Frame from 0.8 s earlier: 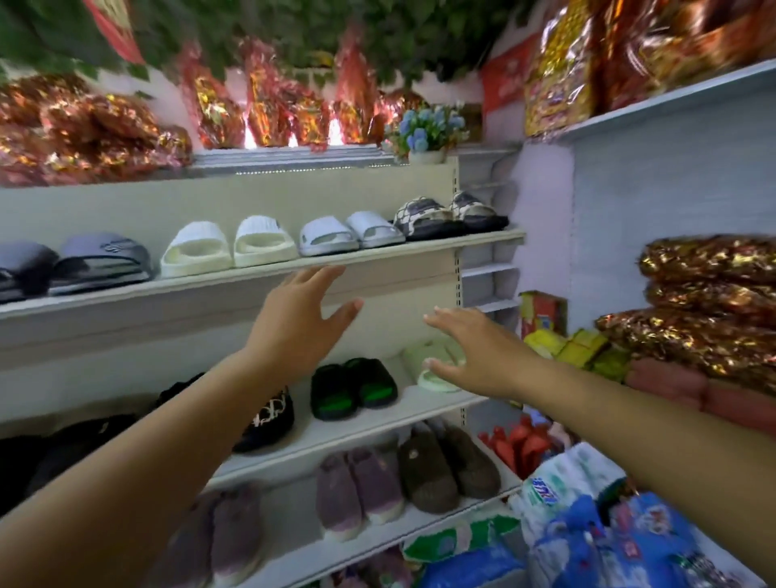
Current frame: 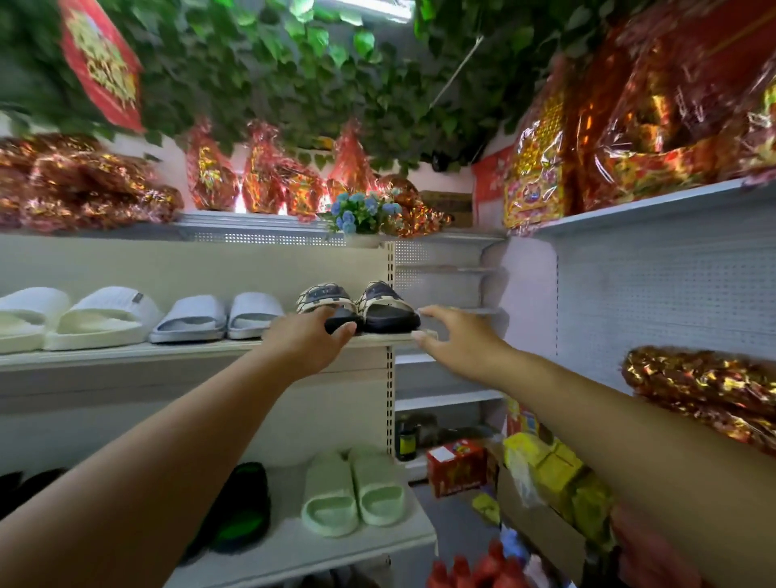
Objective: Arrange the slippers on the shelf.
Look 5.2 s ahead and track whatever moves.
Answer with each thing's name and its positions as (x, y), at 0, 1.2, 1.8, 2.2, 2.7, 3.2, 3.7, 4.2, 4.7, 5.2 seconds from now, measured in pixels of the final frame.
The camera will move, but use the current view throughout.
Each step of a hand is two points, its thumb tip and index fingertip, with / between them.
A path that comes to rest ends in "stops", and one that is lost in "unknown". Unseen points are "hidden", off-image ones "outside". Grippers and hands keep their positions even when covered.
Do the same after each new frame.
cream white slide slipper: (105, 318) (105, 318) (105, 318) (105, 318) (105, 318) (112, 315) (128, 315) (145, 312) stops
left hand: (355, 323)/(336, 308) (205, 325)/(200, 285) outside outside outside outside outside outside outside outside
right hand: (415, 333)/(419, 311) (273, 348)/(302, 297) (45, 418)/(137, 318) outside outside (12, 343)/(78, 326) (39, 341)/(80, 345) outside outside outside

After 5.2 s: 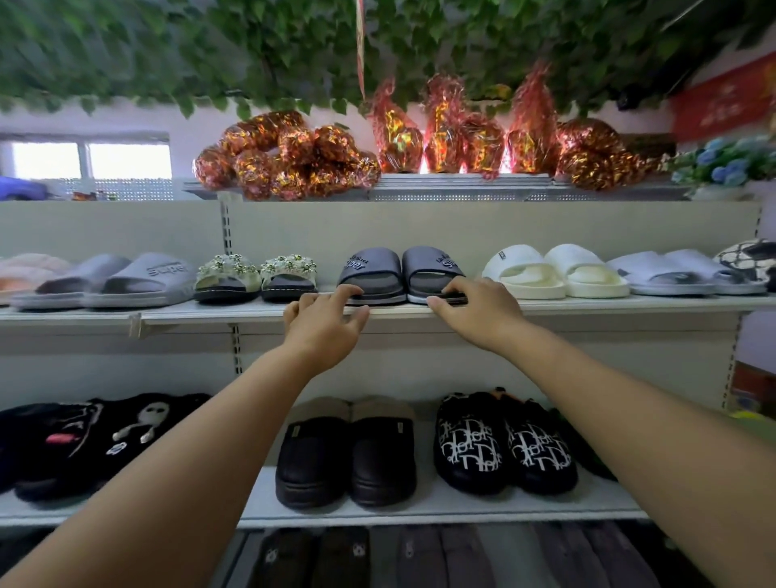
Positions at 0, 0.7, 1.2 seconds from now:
left hand: (365, 305)/(360, 293) (230, 325)/(214, 301) (228, 288)/(227, 286)
right hand: (428, 300)/(440, 301) (336, 310)/(339, 293) (270, 286)/(290, 282)

